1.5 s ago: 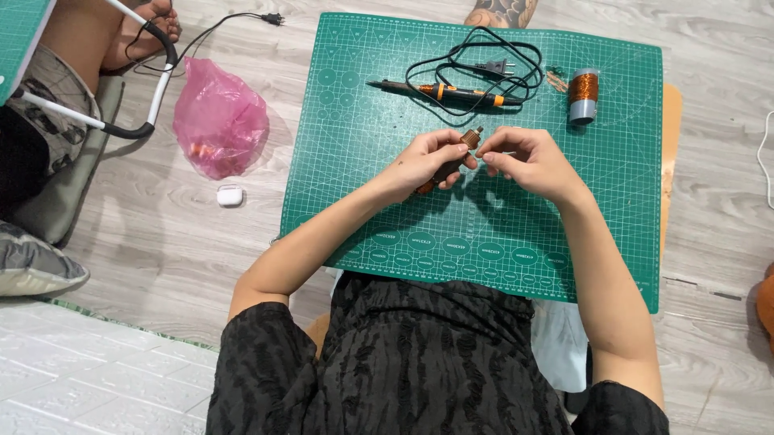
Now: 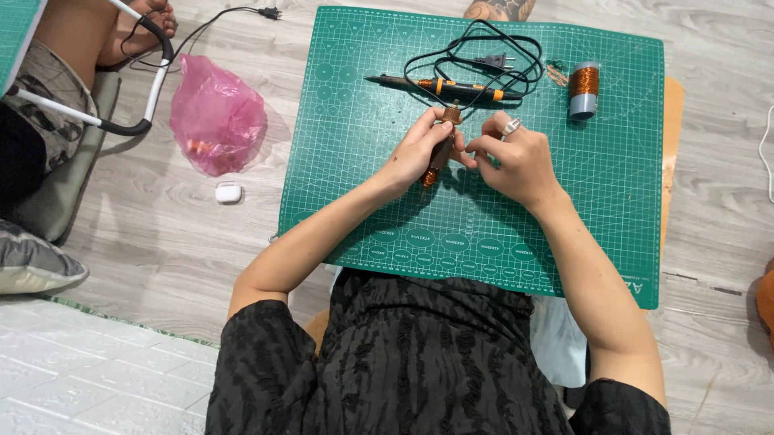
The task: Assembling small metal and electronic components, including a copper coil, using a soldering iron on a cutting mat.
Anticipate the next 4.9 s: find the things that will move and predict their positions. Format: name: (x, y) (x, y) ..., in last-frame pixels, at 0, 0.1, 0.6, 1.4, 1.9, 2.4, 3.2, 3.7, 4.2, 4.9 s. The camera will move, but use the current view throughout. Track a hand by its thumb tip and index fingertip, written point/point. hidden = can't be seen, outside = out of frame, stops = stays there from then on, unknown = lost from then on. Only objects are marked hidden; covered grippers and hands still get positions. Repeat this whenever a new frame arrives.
brown-handled screwdriver: (441, 147) (442, 146) (425, 130) (415, 131) (408, 128) (408, 129) (408, 132) (410, 132) (408, 129) (421, 129)
small copper wire coil: (429, 178) (432, 177) (428, 160) (420, 158) (417, 149) (418, 150) (407, 157) (410, 159) (412, 155) (431, 153)
left hand: (447, 122)/(461, 119) (445, 121)/(458, 115) (420, 101)/(431, 93) (409, 103)/(416, 96) (398, 98)/(405, 95) (399, 102)/(406, 101) (407, 104)/(420, 101) (407, 106)/(419, 102) (401, 103)/(411, 101) (410, 99)/(420, 92)
right hand: (477, 145)/(476, 150) (477, 147)/(476, 149) (470, 162)/(475, 165) (446, 184)/(452, 183) (452, 178)/(468, 181) (445, 171)/(431, 166) (474, 153)/(475, 151) (441, 174)/(431, 174) (438, 182)/(446, 184) (451, 167)/(448, 165)

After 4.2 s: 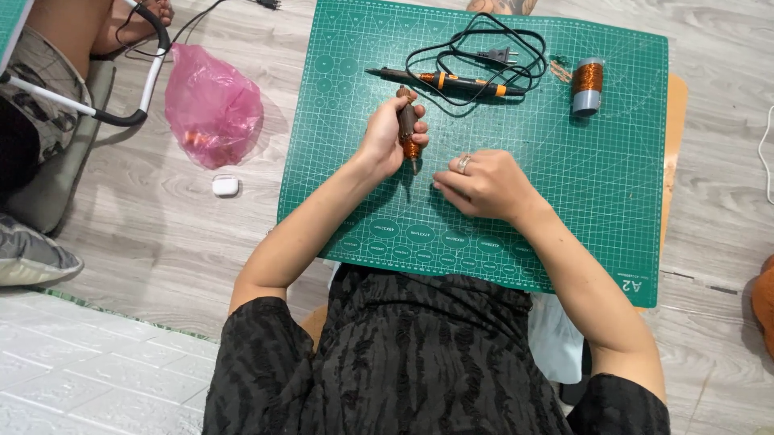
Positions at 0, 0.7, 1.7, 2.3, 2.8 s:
brown-handled screwdriver: (408, 123) (422, 123) (436, 128) (413, 113) (433, 138)
small copper wire coil: (411, 150) (431, 148) (455, 152) (459, 159) (498, 152)
left hand: (401, 97)/(412, 95) (410, 92)/(420, 85) (422, 105)/(421, 89) (398, 90)/(397, 79) (431, 108)/(443, 97)
right hand: (438, 177)/(446, 179) (451, 162)/(449, 160) (444, 155)/(452, 155) (452, 165)/(458, 153) (487, 155)/(508, 145)

